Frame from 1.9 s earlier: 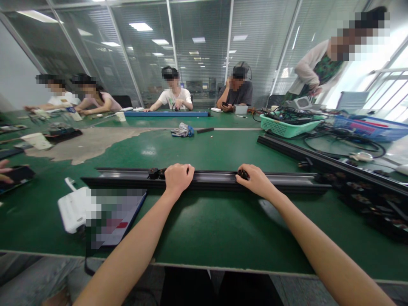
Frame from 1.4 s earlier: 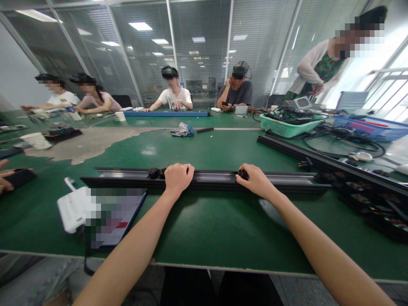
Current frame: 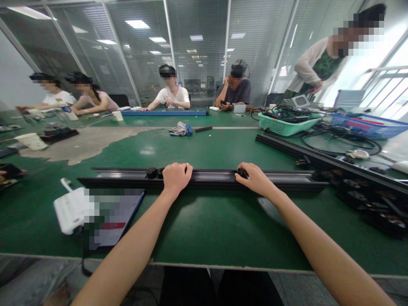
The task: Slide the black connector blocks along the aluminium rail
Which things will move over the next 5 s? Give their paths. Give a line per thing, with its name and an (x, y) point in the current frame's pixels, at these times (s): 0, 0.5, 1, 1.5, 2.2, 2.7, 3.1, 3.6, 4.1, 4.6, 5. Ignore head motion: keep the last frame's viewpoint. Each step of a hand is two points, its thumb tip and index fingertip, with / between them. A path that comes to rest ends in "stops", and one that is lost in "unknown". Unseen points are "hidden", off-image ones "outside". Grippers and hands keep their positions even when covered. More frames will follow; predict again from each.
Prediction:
black connector block: (243, 173) (243, 173) (244, 172) (244, 173) (247, 172) (248, 172) (249, 171) (250, 172) stops
right hand: (236, 175)/(239, 174) (237, 175)/(239, 174) (238, 175)/(240, 174) (238, 175)/(241, 174) (241, 175)/(243, 174) (242, 175)/(245, 174) (243, 175)/(245, 174) (244, 175)/(246, 173) (245, 175)/(247, 174) stops

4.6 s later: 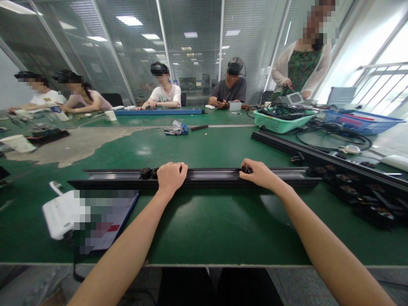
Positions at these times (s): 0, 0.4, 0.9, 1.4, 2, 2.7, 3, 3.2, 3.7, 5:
black connector block: (247, 169) (248, 169) (248, 170) (251, 169) (252, 169) (255, 169) stops
right hand: (241, 173)/(243, 172) (241, 173)/(245, 172) (242, 173)/(246, 171) (243, 173)/(247, 171) (246, 173)/(248, 171) (248, 173)/(250, 171) (248, 173)/(251, 170) (248, 172)/(252, 170) (246, 169)/(252, 169) (253, 168)/(257, 168)

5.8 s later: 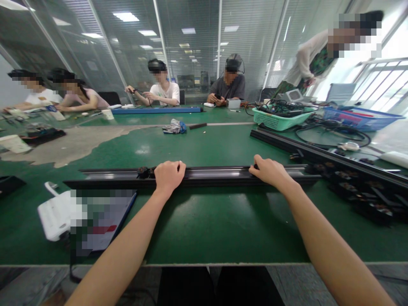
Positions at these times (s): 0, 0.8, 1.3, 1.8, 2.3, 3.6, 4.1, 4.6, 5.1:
black connector block: (257, 167) (259, 167) (259, 167) (261, 167) (263, 167) (266, 167) (266, 166) (272, 166) (274, 166)
right hand: (251, 167)/(256, 166) (255, 166)/(259, 165) (254, 167)/(257, 166) (255, 167)/(258, 167) (257, 167)/(260, 167) (259, 167)/(263, 167) (259, 167)/(263, 167) (264, 167)/(268, 167) (266, 167)/(270, 167)

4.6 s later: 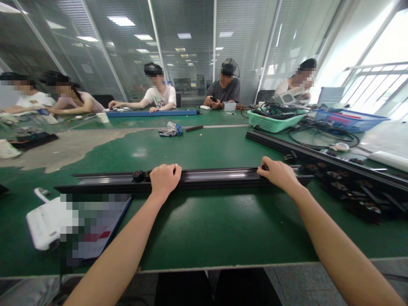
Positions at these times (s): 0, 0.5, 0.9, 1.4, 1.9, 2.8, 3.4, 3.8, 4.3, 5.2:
black connector block: (266, 167) (268, 168) (270, 167) (272, 168) (274, 167) (277, 167) (278, 167) (280, 167) (280, 167) hidden
right hand: (258, 169)/(262, 168) (261, 168)/(264, 168) (263, 168)/(266, 168) (264, 168)/(268, 168) (266, 168)/(271, 168) (267, 167)/(276, 169) (269, 167)/(279, 168) (272, 166)/(281, 168) (273, 166)/(281, 167) (274, 164)/(287, 165)

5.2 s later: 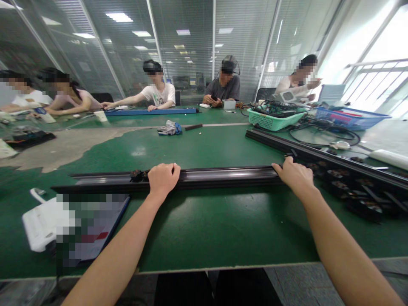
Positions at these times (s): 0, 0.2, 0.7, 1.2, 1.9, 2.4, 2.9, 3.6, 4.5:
right hand: (274, 163)/(287, 164) (274, 163)/(287, 164) (277, 163)/(290, 166) (281, 165)/(292, 167) (284, 165)/(294, 167) (287, 165)/(297, 166) (286, 165)/(294, 165) (287, 168)/(297, 168) (296, 167)/(306, 167)

